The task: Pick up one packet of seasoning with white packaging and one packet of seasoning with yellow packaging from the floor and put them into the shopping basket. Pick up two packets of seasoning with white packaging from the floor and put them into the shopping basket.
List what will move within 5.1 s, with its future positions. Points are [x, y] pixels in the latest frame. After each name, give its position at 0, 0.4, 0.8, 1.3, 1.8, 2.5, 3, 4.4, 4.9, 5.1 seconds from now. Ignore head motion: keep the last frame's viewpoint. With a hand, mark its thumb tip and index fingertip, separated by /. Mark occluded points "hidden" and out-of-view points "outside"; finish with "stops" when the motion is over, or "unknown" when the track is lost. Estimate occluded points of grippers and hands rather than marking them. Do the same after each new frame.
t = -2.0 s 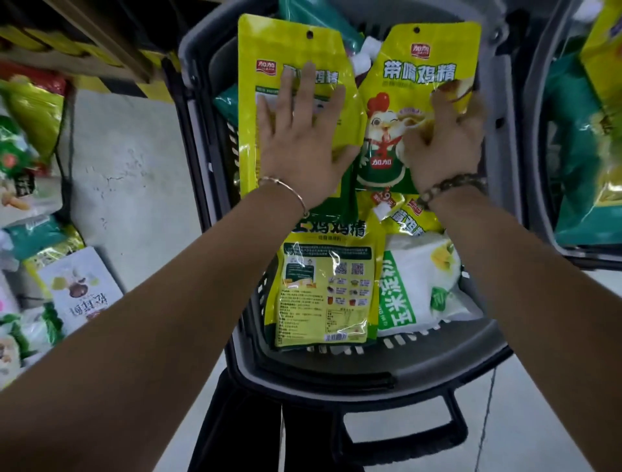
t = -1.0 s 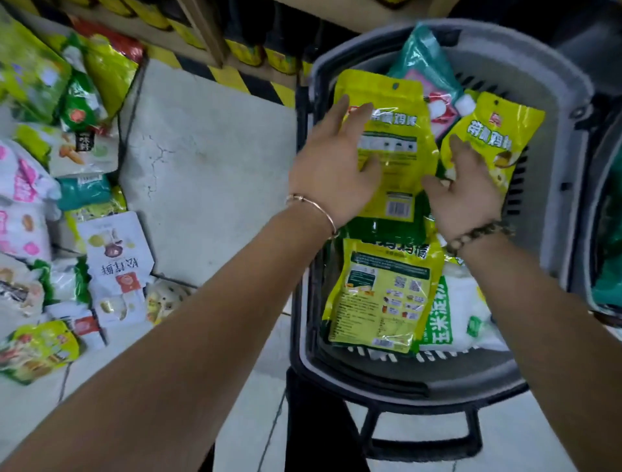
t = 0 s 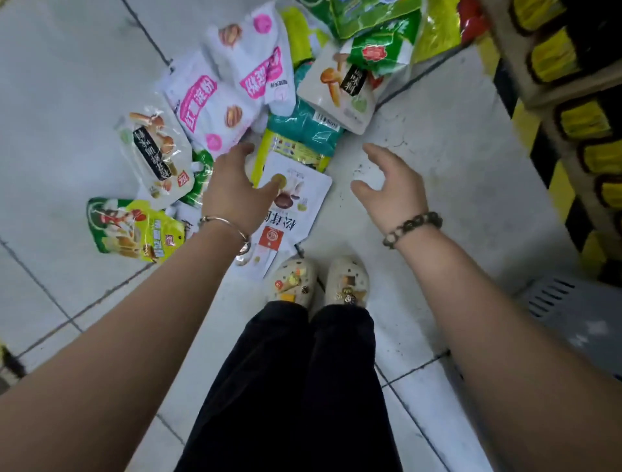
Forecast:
white matsutake seasoning pouch with red label: [290, 200] [283, 199] [291, 199] [269, 208] [229, 226] [282, 212] [520, 372] outside outside outside
yellow chicken bouillon pouch with QR codes: [290, 156] [290, 156] [290, 156] [290, 156] [293, 167] [431, 233] outside outside outside outside
left hand: [275, 176]/[250, 141] [263, 229]/[245, 214] [267, 220]/[250, 210] [255, 214]/[247, 216] [220, 229]/[215, 230] [260, 221]/[256, 218] [485, 381]/[497, 388] outside outside outside
right hand: [353, 179]/[363, 143] [299, 196]/[323, 169] [309, 189]/[322, 185] [296, 174]/[303, 178] [295, 173]/[304, 186] [423, 253]/[459, 256] outside outside outside outside

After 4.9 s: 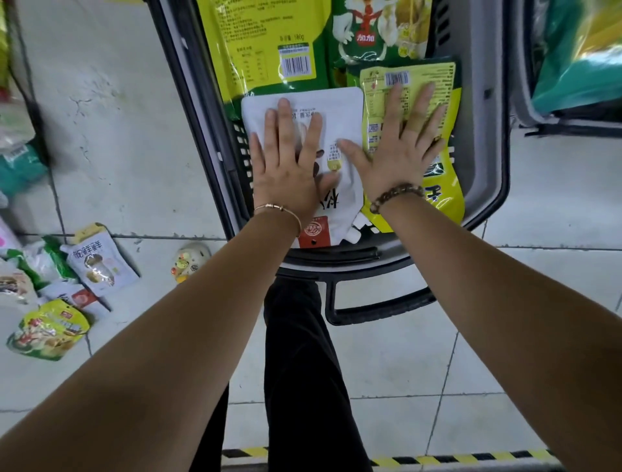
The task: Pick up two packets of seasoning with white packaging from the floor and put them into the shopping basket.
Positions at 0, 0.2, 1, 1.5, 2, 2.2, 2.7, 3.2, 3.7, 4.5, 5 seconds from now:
white matsutake seasoning pouch with red label: [306, 164] [308, 162] [314, 185] stops
white and pink sweet potato starch bag: [7, 238] [7, 238] [7, 238] [7, 238] [7, 238] [7, 238] outside outside outside outside outside
left hand: [336, 167]/[310, 113] [337, 167]/[311, 114] outside outside outside outside outside outside outside outside outside
right hand: [338, 135]/[398, 91] [337, 135]/[397, 91] [15, 175]/outside outside outside outside outside outside outside outside outside

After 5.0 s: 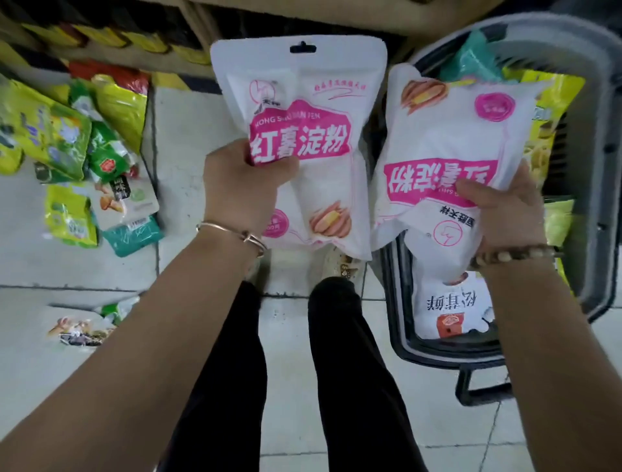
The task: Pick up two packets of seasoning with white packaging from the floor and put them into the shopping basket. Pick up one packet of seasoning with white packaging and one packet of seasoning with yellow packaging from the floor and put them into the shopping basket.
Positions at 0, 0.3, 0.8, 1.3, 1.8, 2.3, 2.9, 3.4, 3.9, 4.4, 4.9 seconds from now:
white and pink sweet potato starch bag: [303, 144] [453, 120] [457, 127] [449, 128] [447, 127] [462, 129] stops
white and pink sweet potato starch bag: [452, 165] [576, 147] [542, 130] [553, 117] [535, 113] [538, 126] stops
green and white corn starch bag: [100, 136] [100, 136] [100, 136] [100, 136] [100, 136] [100, 136] [100, 136] [100, 136] [111, 152] [109, 183] [111, 218]
left hand: [300, 161]/[289, 154] [441, 129]/[444, 132] [444, 141]/[432, 136] [495, 142]/[490, 92] [498, 140]/[487, 91] [367, 152]/[325, 104] [90, 243]/[47, 222] [98, 249]/[79, 243] [112, 206]/[112, 203] [104, 197]/[122, 189] [110, 225]/[101, 221]
right hand: [452, 187]/[471, 148] [568, 163]/[601, 133] [549, 139]/[562, 122] [510, 125]/[538, 87] [493, 127]/[523, 88] [469, 112]/[490, 62] [137, 195]/[118, 159] [118, 191]/[123, 168] [119, 153]/[135, 145] [146, 181]/[131, 180] [125, 155]/[122, 149]

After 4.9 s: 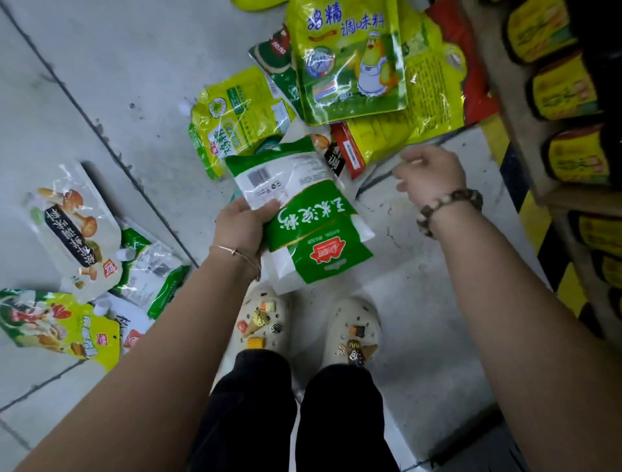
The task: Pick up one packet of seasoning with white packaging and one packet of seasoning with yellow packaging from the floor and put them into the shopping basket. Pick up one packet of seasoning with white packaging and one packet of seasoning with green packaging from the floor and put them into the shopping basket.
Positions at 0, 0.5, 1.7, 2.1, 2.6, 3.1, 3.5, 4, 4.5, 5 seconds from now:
green and white corn starch bag: [299, 214] [280, 192] outside hidden outside outside outside outside outside outside
yellow-green chicken seasoning pouch with blue lettering: [348, 58] [341, 42] outside outside outside outside outside outside outside outside
left hand: [279, 207]/[279, 194] [263, 187]/[263, 170] [425, 414]/[452, 467] unknown
right hand: [395, 167]/[394, 153] [345, 68]/[390, 77] outside outside outside outside outside outside outside outside

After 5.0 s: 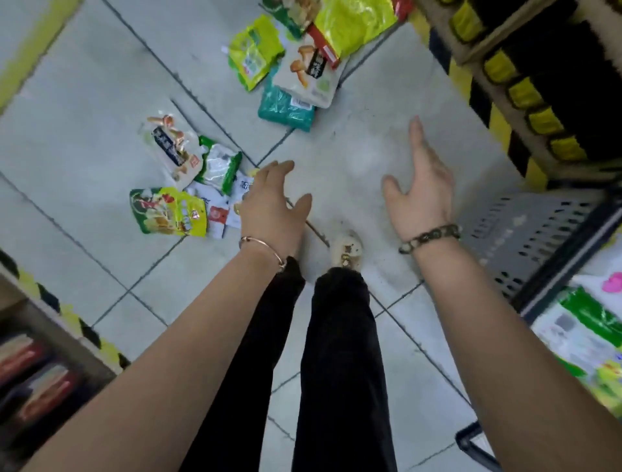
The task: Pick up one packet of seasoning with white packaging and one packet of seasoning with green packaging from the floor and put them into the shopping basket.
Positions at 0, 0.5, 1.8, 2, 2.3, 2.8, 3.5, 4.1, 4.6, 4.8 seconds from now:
cream mushroom seasoning pouch with black label: [171, 144] [171, 144] [190, 154] [196, 155] [215, 187] [193, 205] [192, 198] [250, 154] [287, 163] [307, 169]
small green and white corn starch bag: [219, 165] [219, 165] [219, 165] [219, 165] [219, 165] [210, 159] [223, 147] [306, 142] [362, 163] [389, 177]
left hand: [305, 193]/[290, 162] [212, 219]/[194, 206] [177, 204]/[165, 195] [189, 206]/[152, 191] [211, 217]/[211, 216] [194, 224]/[191, 224] [194, 214]/[189, 215] [246, 175]/[240, 175] [279, 184]/[272, 185] [298, 188]/[293, 186]
right hand: [388, 174]/[419, 114] [261, 178]/[253, 141] [181, 154]/[188, 150] [165, 157]/[165, 148] [164, 175]/[164, 171] [202, 166]/[218, 142] [227, 157]/[225, 149] [303, 149]/[310, 136] [359, 165]/[372, 154] [386, 179]/[404, 167]

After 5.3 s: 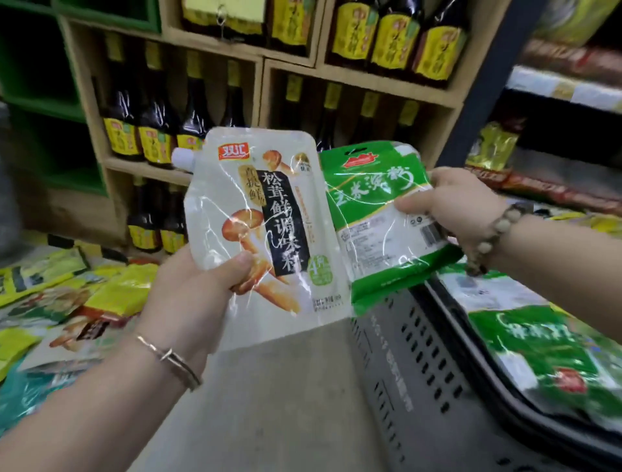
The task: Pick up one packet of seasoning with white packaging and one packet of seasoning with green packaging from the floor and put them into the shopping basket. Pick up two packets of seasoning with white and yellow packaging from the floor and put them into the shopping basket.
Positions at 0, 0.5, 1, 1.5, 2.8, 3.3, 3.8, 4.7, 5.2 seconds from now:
cream mushroom seasoning pouch with black label: [267, 234] [452, 199] [449, 231] [447, 242] [449, 259] hidden hidden hidden hidden
small green and white corn starch bag: [387, 222] [519, 206] [484, 241] [498, 254] hidden hidden hidden hidden hidden
left hand: [251, 256]/[254, 246] [433, 203]/[413, 197] [427, 227]/[404, 204] [461, 235]/[439, 227] [304, 237]/[296, 224] outside outside outside outside
right hand: [388, 207]/[394, 203] [531, 180]/[549, 190] [505, 220]/[524, 240] [464, 223]/[461, 219] [346, 209]/[351, 187] outside/[16, 329] outside outside outside

